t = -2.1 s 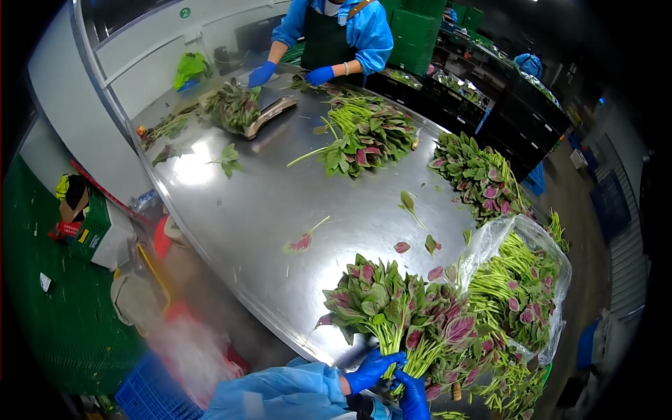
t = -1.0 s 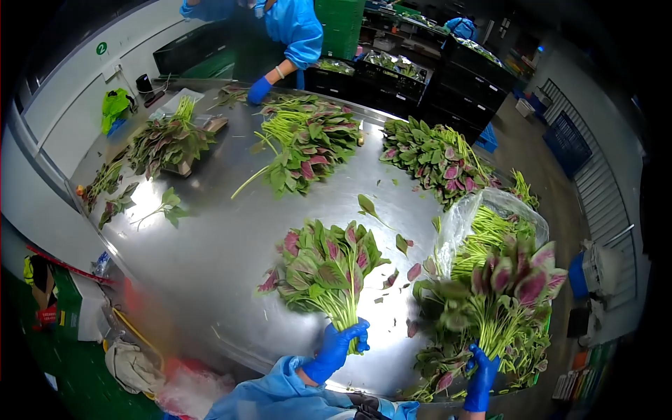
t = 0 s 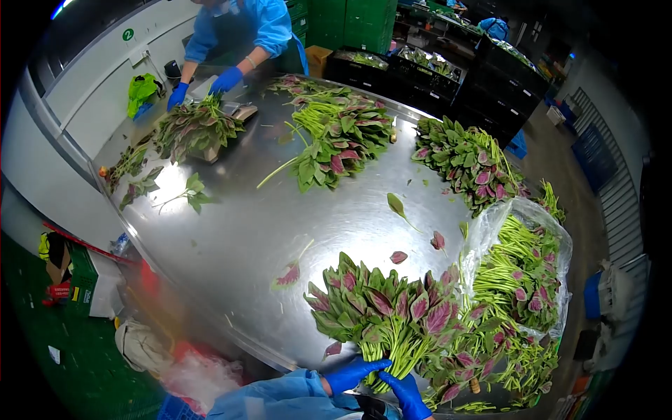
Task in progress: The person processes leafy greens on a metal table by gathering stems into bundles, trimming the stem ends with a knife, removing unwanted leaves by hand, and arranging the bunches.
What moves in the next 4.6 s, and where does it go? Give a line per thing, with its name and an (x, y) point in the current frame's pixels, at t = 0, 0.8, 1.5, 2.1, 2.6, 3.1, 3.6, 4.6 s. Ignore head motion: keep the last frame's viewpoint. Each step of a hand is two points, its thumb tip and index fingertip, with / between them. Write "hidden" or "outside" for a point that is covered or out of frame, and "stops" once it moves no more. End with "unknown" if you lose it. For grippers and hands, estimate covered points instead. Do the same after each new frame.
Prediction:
bunch of red-green amaranth: (386, 318) (385, 318) (389, 320) (384, 311) (390, 325) (354, 298) (379, 328) (368, 310)
bunch of red-green amaranth: hidden hidden hidden (431, 331) (444, 338) (461, 337) (436, 336) (431, 320)
left hand: (385, 365)/(391, 355) (388, 372)/(396, 357) (390, 373)/(397, 360) (387, 365)/(394, 352) (382, 375)/(389, 360) (343, 346)/(347, 336) (395, 367)/(398, 363) (400, 362)/(403, 356)
right hand: (384, 374)/(386, 364) (398, 375)/(393, 370) (399, 376)/(398, 368) (405, 374)/(400, 367) (409, 381)/(403, 374) (456, 369)/(446, 367) (408, 369)/(399, 366) (403, 376)/(393, 374)

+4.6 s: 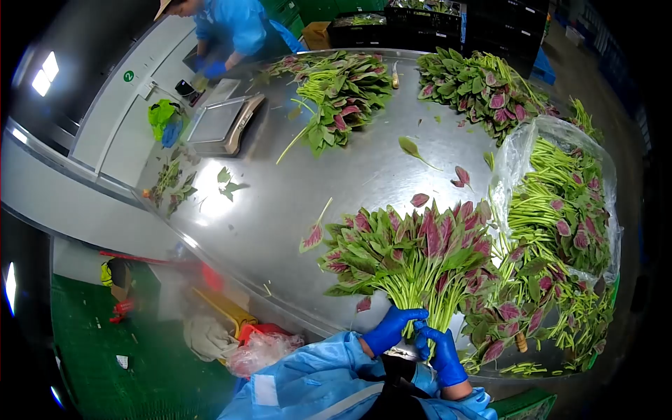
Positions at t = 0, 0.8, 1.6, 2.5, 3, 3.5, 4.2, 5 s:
bunch of red-green amaranth: (383, 257) (406, 265) (401, 269) (411, 273) (405, 266) (411, 268) (433, 287) (406, 278)
bunch of red-green amaranth: (454, 262) (470, 278) (466, 280) (475, 289) (497, 294) (510, 280) (489, 285) (467, 291)
left hand: (423, 314)/(426, 306) (425, 310)/(430, 316) (423, 310)/(428, 310) (425, 326)/(428, 315) (411, 309)/(415, 299) (418, 314)/(419, 303) (417, 320)/(420, 313) (416, 330)/(421, 322)
right hand: (426, 329)/(417, 327) (435, 324)/(427, 323) (432, 326)/(425, 324) (433, 321)/(431, 316) (462, 327)/(460, 322) (489, 325)/(487, 314) (418, 334)/(417, 324) (432, 337)/(430, 326)

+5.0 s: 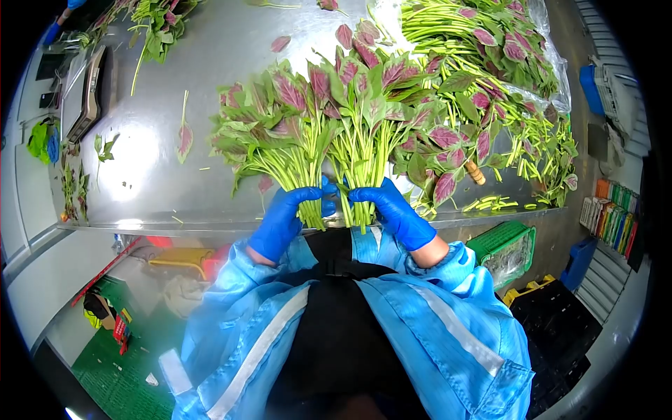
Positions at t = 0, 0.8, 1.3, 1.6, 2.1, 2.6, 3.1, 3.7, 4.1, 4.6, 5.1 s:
bunch of red-green amaranth: (278, 131) (184, 122) (151, 87) (187, 66) (312, 104) (314, 101) (310, 104) (305, 108) (309, 108) (319, 104) (316, 100)
bunch of red-green amaranth: (373, 121) (403, 62) (415, 16) (398, 2) hidden hidden hidden hidden hidden hidden hidden
left hand: (320, 190)/(326, 177) (203, 163)/(210, 154) (161, 104)/(175, 100) (225, 109)/(239, 95) (320, 166)/(329, 159) (337, 177)/(345, 164) (348, 175)/(354, 158) (346, 183)/(348, 155) (321, 154)/(351, 151) (341, 181)/(356, 154) (336, 189)/(351, 157)
right hand: (350, 192)/(344, 179) (415, 127)/(407, 126) (444, 54)/(430, 55) (386, 66)/(363, 61) (331, 167)/(336, 157) (332, 192)/(342, 152) (361, 164)/(363, 140) (331, 142)/(340, 125) (346, 180)/(345, 168) (346, 226)/(340, 216) (366, 193)/(358, 181)

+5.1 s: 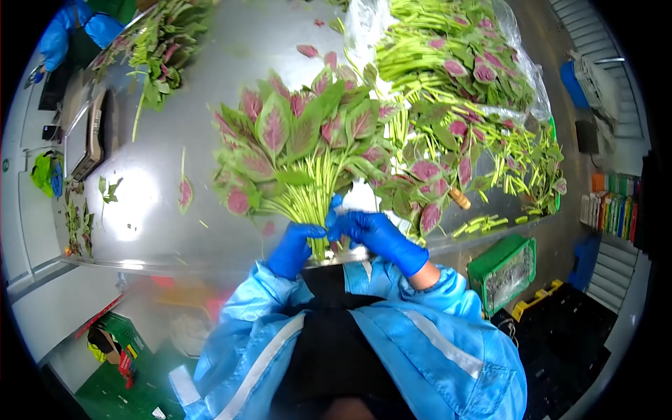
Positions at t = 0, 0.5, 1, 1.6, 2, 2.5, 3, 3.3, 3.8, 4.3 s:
bunch of red-green amaranth: (299, 152) (285, 152) (321, 170) (325, 177) (299, 190) (276, 186) (295, 177) stops
single leafy amaranth stem: hidden hidden hidden (387, 185) (395, 177) (365, 172) (363, 181) hidden hidden hidden
left hand: (322, 231)/(336, 200) (321, 242)/(326, 202) (339, 228)/(350, 199) (350, 233)/(362, 208) (320, 258)/(340, 225) (312, 229)/(325, 199) (325, 220)/(341, 213) (329, 223)/(342, 212) (322, 222)/(338, 208) (329, 242)/(334, 222)
right hand: (352, 231)/(345, 221) (339, 198)/(332, 209) (378, 217)/(371, 215) (388, 196)/(382, 199) (466, 156)/(459, 155) (410, 197)/(402, 199) (352, 230)/(347, 229) (399, 234)/(388, 218) (382, 251)/(380, 254) (331, 212)/(334, 203)

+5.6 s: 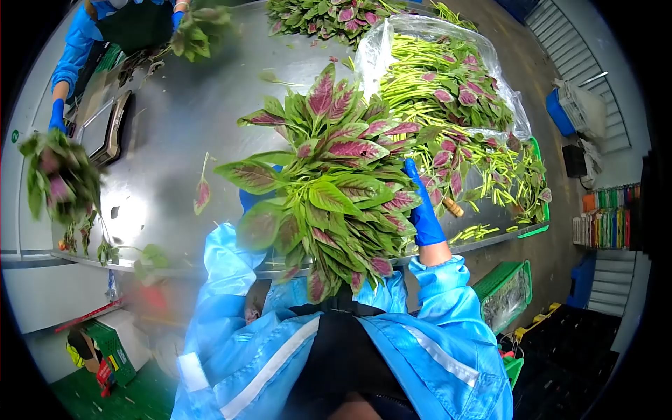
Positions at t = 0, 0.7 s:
bunch of red-green amaranth: (326, 178) (340, 165)
right hand: (412, 163)/(397, 159) (330, 250)/(321, 236)

